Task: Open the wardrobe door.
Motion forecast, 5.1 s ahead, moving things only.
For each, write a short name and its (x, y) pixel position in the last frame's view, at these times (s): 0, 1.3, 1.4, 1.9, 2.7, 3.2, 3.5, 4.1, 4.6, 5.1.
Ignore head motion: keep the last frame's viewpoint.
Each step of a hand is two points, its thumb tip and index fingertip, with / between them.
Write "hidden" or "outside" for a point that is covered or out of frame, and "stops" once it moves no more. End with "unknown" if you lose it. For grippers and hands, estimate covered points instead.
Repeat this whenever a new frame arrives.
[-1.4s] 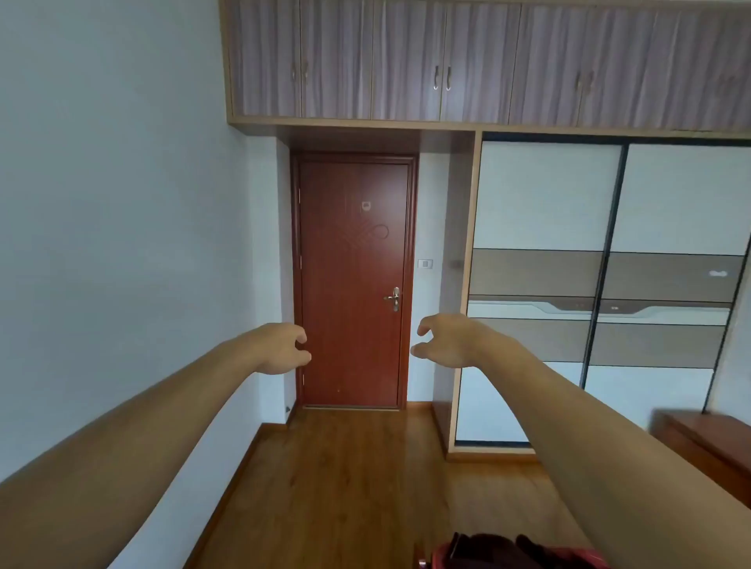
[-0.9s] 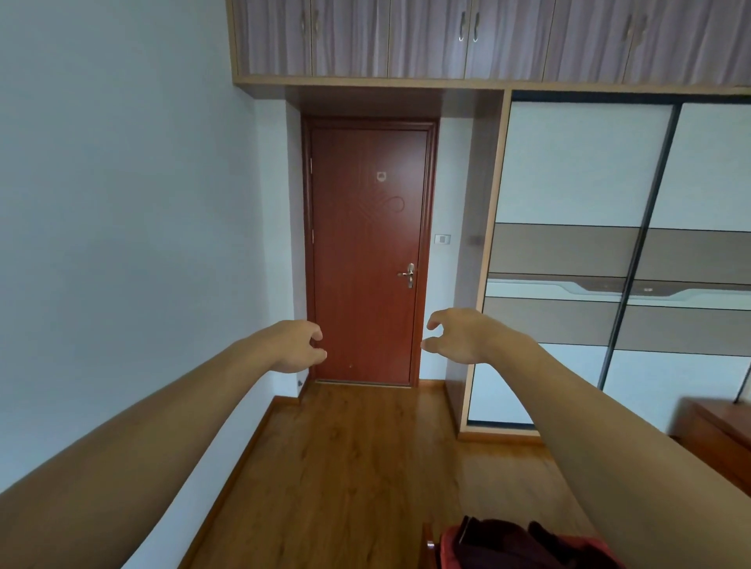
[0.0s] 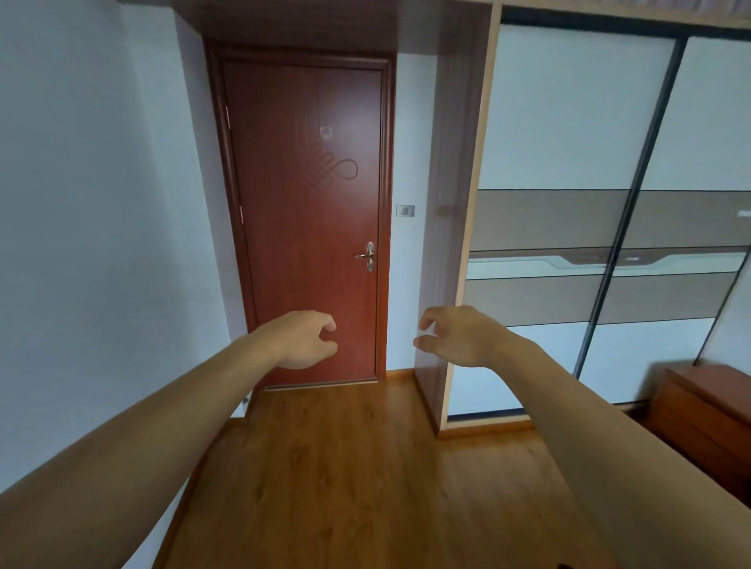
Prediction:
white and brown sliding wardrobe door: (537, 252) (537, 252) (537, 252) (537, 252) (537, 252) (537, 252) (537, 252) (545, 247) (555, 245) (579, 243)
left hand: (337, 343)/(337, 323) (452, 250)/(455, 247) (466, 251)/(469, 249) (529, 246)/(530, 244) (538, 223)/(535, 224) (515, 224)/(509, 222) (506, 209)/(501, 203) (496, 207)/(480, 192) (509, 209)/(492, 192) (530, 212)/(512, 194)
right hand: (412, 338)/(420, 332) (483, 255)/(491, 254) (495, 255)/(503, 255) (562, 251)/(570, 251) (565, 225)/(566, 224) (540, 222)/(542, 223) (537, 204)/(537, 200) (529, 214)/(531, 185) (543, 214)/(547, 185) (565, 214)/(569, 186)

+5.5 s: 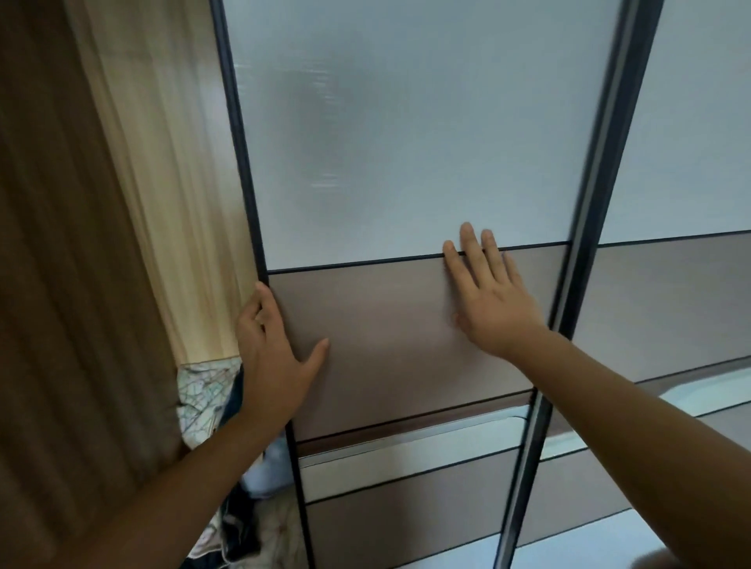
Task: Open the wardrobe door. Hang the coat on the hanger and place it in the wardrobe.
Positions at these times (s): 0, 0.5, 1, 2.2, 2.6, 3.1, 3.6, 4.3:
white and brown sliding wardrobe door: (487, 393) (480, 391) (514, 384) (509, 401) (509, 401) (509, 401) hidden hidden
left hand: (326, 342)/(254, 287) (431, 329)/(404, 268) (519, 320)/(501, 255) (414, 443)/(410, 420) outside/(522, 557) unknown
right hand: (463, 303)/(455, 240) (566, 308)/(574, 255) (622, 346)/(626, 311) (527, 468)/(541, 458) outside unknown

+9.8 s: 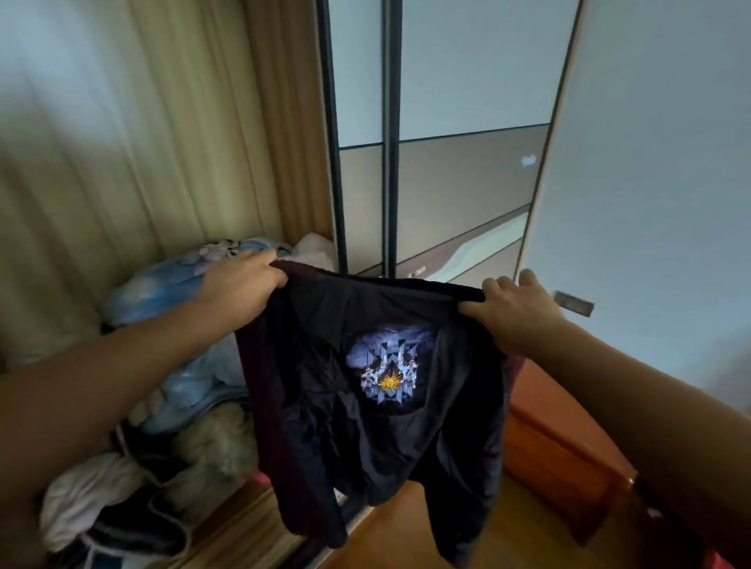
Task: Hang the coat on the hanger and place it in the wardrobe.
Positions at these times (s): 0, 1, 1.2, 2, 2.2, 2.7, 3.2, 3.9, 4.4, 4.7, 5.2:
maroon coat with black lining: (381, 405) (182, 277) (141, 242) (120, 197) (154, 240) (185, 282) (154, 224) stops
left hand: (261, 287)/(281, 287) (10, 160)/outside outside outside (11, 212)/(10, 191) (85, 293)/(82, 277) (32, 126)/(37, 118) outside outside outside outside
right hand: (491, 328)/(460, 302) (248, 150)/(221, 143) (215, 121)/(186, 111) (171, 104)/(142, 84) (185, 175)/(163, 163) (205, 239)/(197, 233) (130, 99)/(132, 85) outside outside outside outside

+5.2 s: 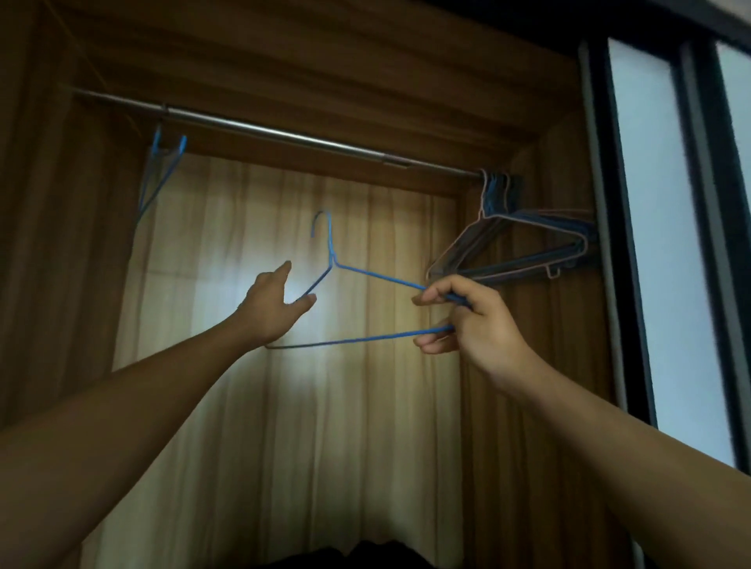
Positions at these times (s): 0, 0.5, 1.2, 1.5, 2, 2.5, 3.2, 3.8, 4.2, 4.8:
maroon coat with black lining: (364, 557) (364, 557) outside outside outside outside outside outside outside (379, 391)
blue wire hanger: (346, 305) (260, 479) outside outside outside outside outside (351, 523) (376, 421) (404, 293)
left hand: (313, 294)/(287, 262) (259, 422)/(262, 432) (265, 538)/(255, 563) (302, 512)/(302, 534) (302, 536)/(294, 542) outside (206, 538)/(198, 553) (303, 528)/(294, 503) (320, 397)/(304, 385) (359, 279)/(344, 278)
right hand: (466, 326)/(427, 304) (384, 464)/(381, 449) (378, 539)/(388, 535) (317, 527)/(316, 514) outside/(306, 564) outside/(330, 551) (325, 533)/(332, 521) (357, 488)/(372, 473) (376, 394)/(410, 390) (431, 265)/(454, 260)

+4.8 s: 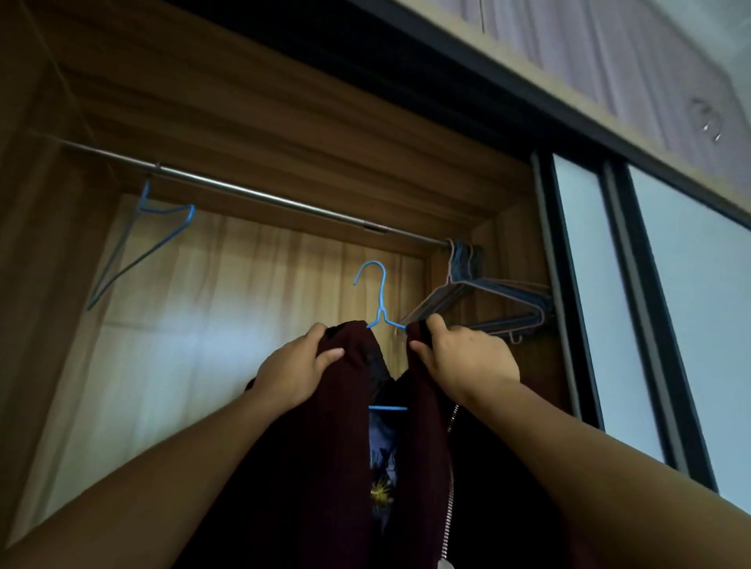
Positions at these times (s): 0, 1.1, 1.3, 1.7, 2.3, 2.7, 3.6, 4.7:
maroon coat with black lining: (381, 475) (418, 373) (409, 384) (405, 397) (399, 402) (402, 402) (396, 401) (382, 523)
blue wire hanger: (385, 361) (412, 285) (406, 297) (400, 298) stops
left hand: (340, 346)/(323, 343) (383, 279)/(373, 272) (370, 294)/(363, 290) (368, 303)/(363, 293) (382, 337)/(378, 323) (373, 349)/(344, 322) (386, 352)/(378, 318) (339, 558)/(329, 559)
right hand: (412, 337)/(432, 331) (438, 260)/(443, 258) (431, 274)/(439, 272) (445, 298)/(448, 292) (417, 325)/(423, 306) (438, 344)/(472, 328) (398, 342)/(400, 326) (377, 564)/(397, 564)

